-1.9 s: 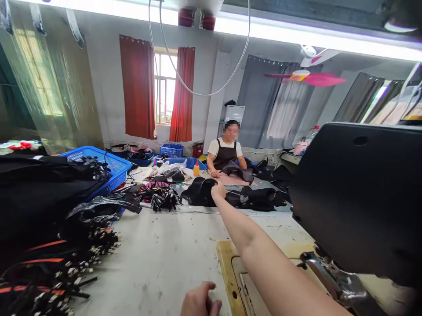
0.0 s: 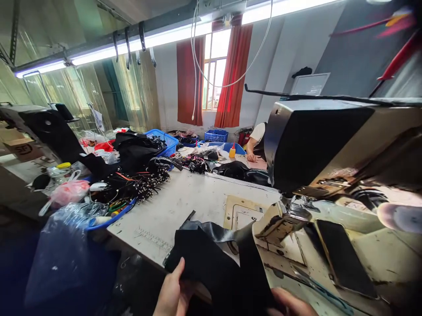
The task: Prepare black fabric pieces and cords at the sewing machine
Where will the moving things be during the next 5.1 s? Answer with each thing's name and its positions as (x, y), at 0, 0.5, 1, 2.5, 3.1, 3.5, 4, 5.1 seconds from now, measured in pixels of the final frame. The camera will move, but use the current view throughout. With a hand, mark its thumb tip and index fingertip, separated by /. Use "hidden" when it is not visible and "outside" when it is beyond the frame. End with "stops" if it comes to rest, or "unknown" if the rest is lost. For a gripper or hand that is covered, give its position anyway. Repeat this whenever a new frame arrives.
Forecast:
black fabric piece: (221, 268) (210, 274) (202, 278) (200, 281) (198, 282) (199, 284) (200, 283) (203, 280)
left hand: (188, 255)/(191, 255) (207, 267)/(208, 253) (198, 261)/(193, 234) (196, 256)/(192, 247) (195, 252)/(190, 251) (194, 252)/(189, 251) (201, 256)/(190, 251) (194, 261)/(192, 253)

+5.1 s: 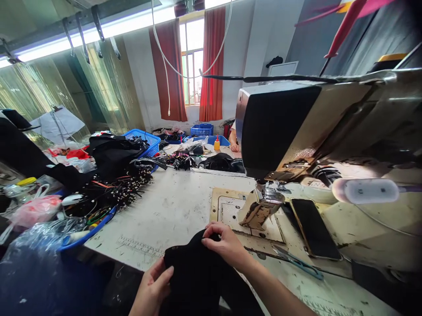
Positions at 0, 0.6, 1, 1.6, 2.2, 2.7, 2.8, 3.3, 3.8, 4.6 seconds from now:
black fabric piece: (194, 276) (186, 282) (188, 291) (209, 309) (179, 308) (245, 263) (241, 255) (245, 274) (261, 257) (209, 229)
left hand: (176, 263)/(176, 255) (174, 260)/(174, 256) (177, 261)/(178, 253) (175, 283)/(182, 283) (167, 214)/(174, 208) outside (290, 312)/outside (240, 234)/(229, 225) (258, 218)/(248, 211) (225, 201)/(226, 187)
right hand: (204, 240)/(206, 242) (203, 260)/(201, 265) (207, 275)/(209, 275) (200, 272)/(194, 270) (255, 270)/(257, 261) (264, 248)/(267, 268) (258, 248)/(256, 252) (258, 252)/(238, 241) (296, 206)/(278, 210) (270, 206)/(272, 192)

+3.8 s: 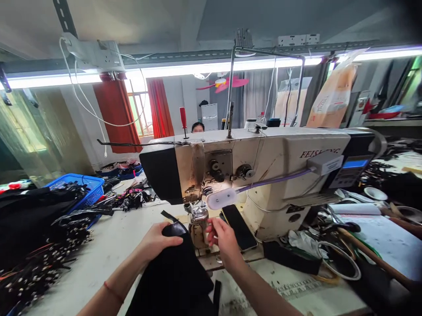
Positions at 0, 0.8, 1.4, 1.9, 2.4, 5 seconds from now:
black fabric piece: (175, 279) (151, 272) (146, 262) stops
left hand: (184, 240)/(180, 236) (169, 232)/(171, 217) (198, 245)/(201, 236) (197, 234)/(202, 228) (196, 216)/(199, 220) unknown
right hand: (209, 218)/(204, 224) (196, 225)/(198, 211) (235, 250)/(224, 252) (209, 214)/(202, 209) unknown

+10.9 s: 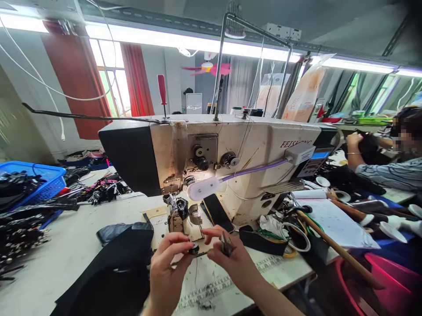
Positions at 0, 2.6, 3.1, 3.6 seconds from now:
left hand: (191, 252)/(194, 248) outside outside outside

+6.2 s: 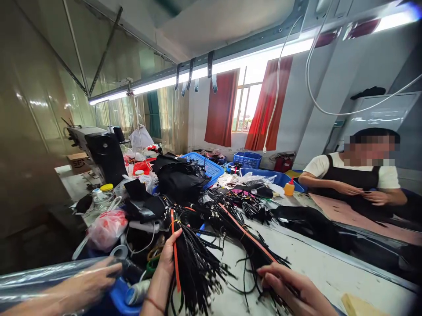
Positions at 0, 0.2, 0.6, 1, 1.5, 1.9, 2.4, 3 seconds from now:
teal-handled thread snips: hidden hidden hidden hidden (254, 271) (237, 315) outside outside
black cord bundle with orange strip: (188, 255) (196, 264) (211, 265) (214, 269) (203, 272) (200, 267) (201, 269) (202, 272)
black cord bundle with orange strip: (249, 239) (246, 241) (259, 248) stops
left hand: (183, 231)/(188, 228) (191, 240)/(197, 237) (207, 246)/(207, 236) (210, 250)/(207, 238) (199, 250)/(198, 237) (198, 249)/(199, 240) (201, 257)/(195, 239) (201, 260)/(196, 240)
right hand: (265, 269)/(257, 273) (248, 252)/(241, 255) (227, 292)/(221, 254) (227, 282)/(222, 254) (240, 276)/(233, 259) outside/(230, 303) outside outside

